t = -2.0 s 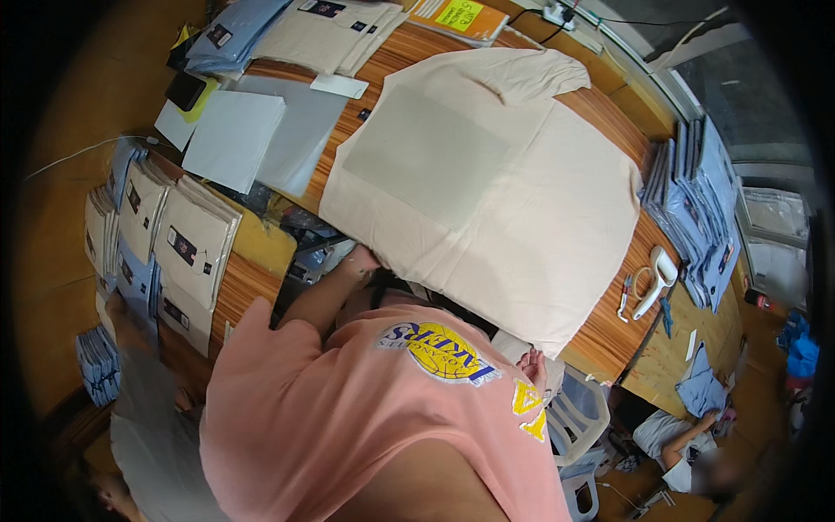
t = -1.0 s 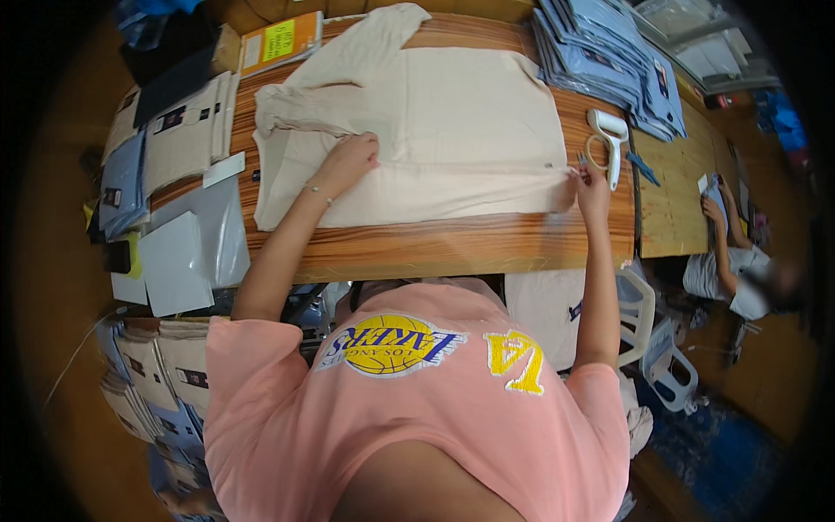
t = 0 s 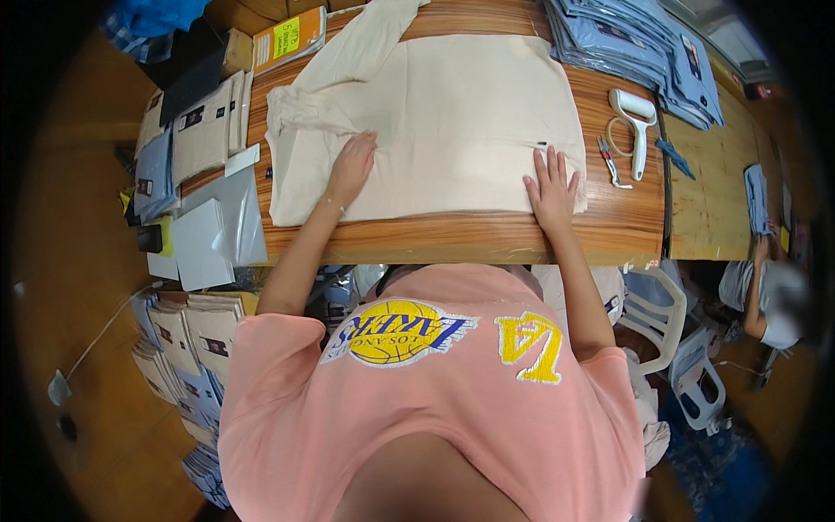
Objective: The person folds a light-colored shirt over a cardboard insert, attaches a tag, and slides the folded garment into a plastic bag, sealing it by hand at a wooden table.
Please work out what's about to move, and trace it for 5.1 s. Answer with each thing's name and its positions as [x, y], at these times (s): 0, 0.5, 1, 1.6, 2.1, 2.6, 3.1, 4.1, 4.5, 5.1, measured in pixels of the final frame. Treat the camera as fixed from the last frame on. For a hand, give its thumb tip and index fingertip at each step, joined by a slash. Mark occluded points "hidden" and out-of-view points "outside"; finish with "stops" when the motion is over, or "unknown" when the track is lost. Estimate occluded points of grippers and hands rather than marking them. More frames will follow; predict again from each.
cream long-sleeved shirt: [420, 130] [418, 151] [424, 139] [427, 154] [427, 159] [428, 167] [446, 166] [432, 156] stops
left hand: [371, 154]/[375, 142] [323, 177]/[313, 164] [324, 178]/[306, 162] [327, 199]/[344, 197] [295, 224]/[314, 214] [284, 240]/[297, 234] [382, 181]/[379, 157] [394, 180]/[382, 153] [439, 192]/[410, 148] [434, 190]/[403, 146]
right hand: [528, 180]/[539, 153] [364, 150]/[366, 135] [299, 76]/[302, 67] [488, 196]/[480, 183] [502, 206]/[492, 194] [513, 209]/[501, 199] [670, 245]/[679, 250] [638, 249]/[636, 252] [431, 154]/[441, 153] [561, 176]/[564, 182]

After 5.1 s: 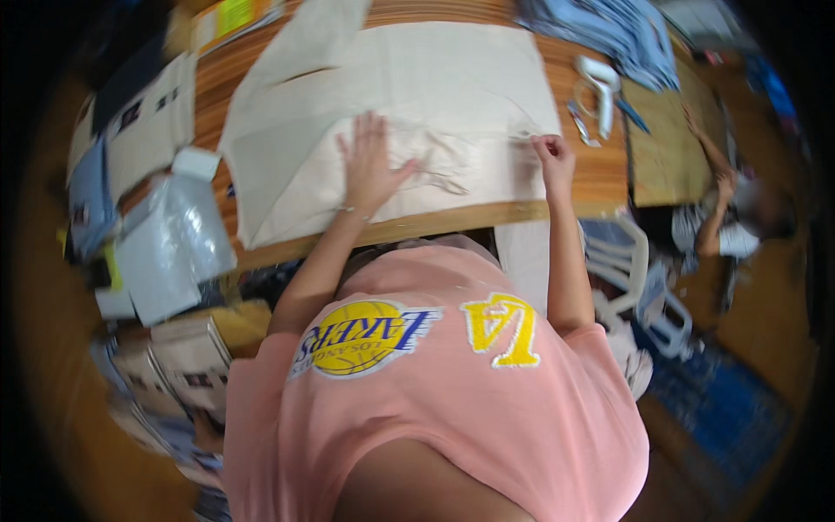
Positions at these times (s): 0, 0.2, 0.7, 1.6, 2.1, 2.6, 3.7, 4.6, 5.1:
cream long-sleeved shirt: [389, 128] [389, 128] [389, 128] [393, 134] [388, 153] [391, 153] [390, 159] [389, 149] [397, 161]
left hand: [415, 160]/[380, 116] [388, 153]/[351, 113] [342, 125]/[307, 96] [202, 72]/[215, 62] [262, 215]/[253, 209] [363, 152]/[353, 132] [364, 155]/[355, 135] [218, 140]/[243, 135] [307, 148]/[304, 160]
right hand: [538, 139]/[540, 144] [598, 207]/[597, 216] [603, 214]/[606, 223] [593, 107]/[595, 100] [568, 175]/[561, 172] [548, 111]/[555, 110] [548, 166]/[545, 158] [245, 266]/[232, 251] [476, 144]/[479, 137]

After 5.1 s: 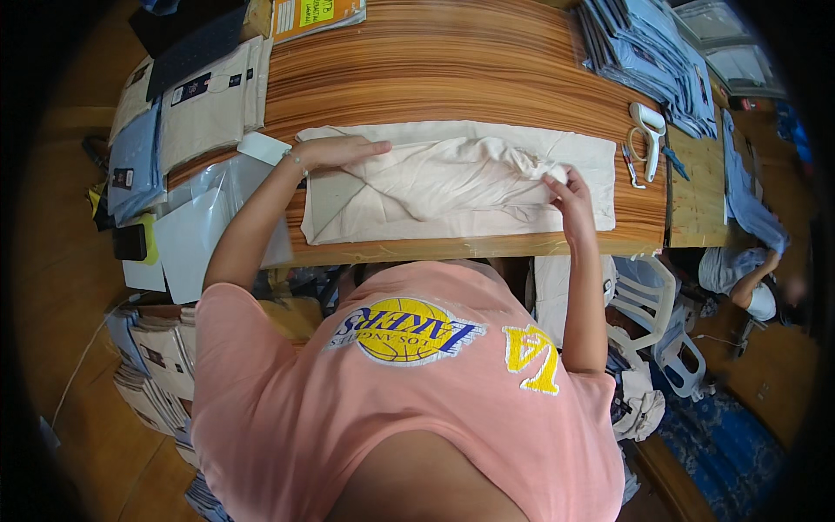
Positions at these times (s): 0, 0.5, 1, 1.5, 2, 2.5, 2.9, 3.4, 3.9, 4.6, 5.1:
cream long-sleeved shirt: [457, 180] [458, 179] [462, 175] [483, 177] [465, 181] [475, 183] stops
left hand: [381, 157]/[373, 168] [340, 153]/[334, 132] [526, 183]/[529, 149] [553, 191]/[546, 159] [541, 178]/[524, 149] [546, 176]/[545, 170] [538, 168]/[534, 166] [548, 210]/[545, 206] [546, 173]/[542, 169] stops
right hand: [545, 175]/[547, 168] [544, 160]/[549, 159] [594, 179]/[612, 172] [597, 181]/[601, 152] [575, 172]/[571, 157] [593, 164]/[591, 160] [563, 185]/[561, 181] [565, 181]/[563, 175] [562, 171]/[562, 166] [567, 175]/[566, 171] [572, 176]/[571, 177]

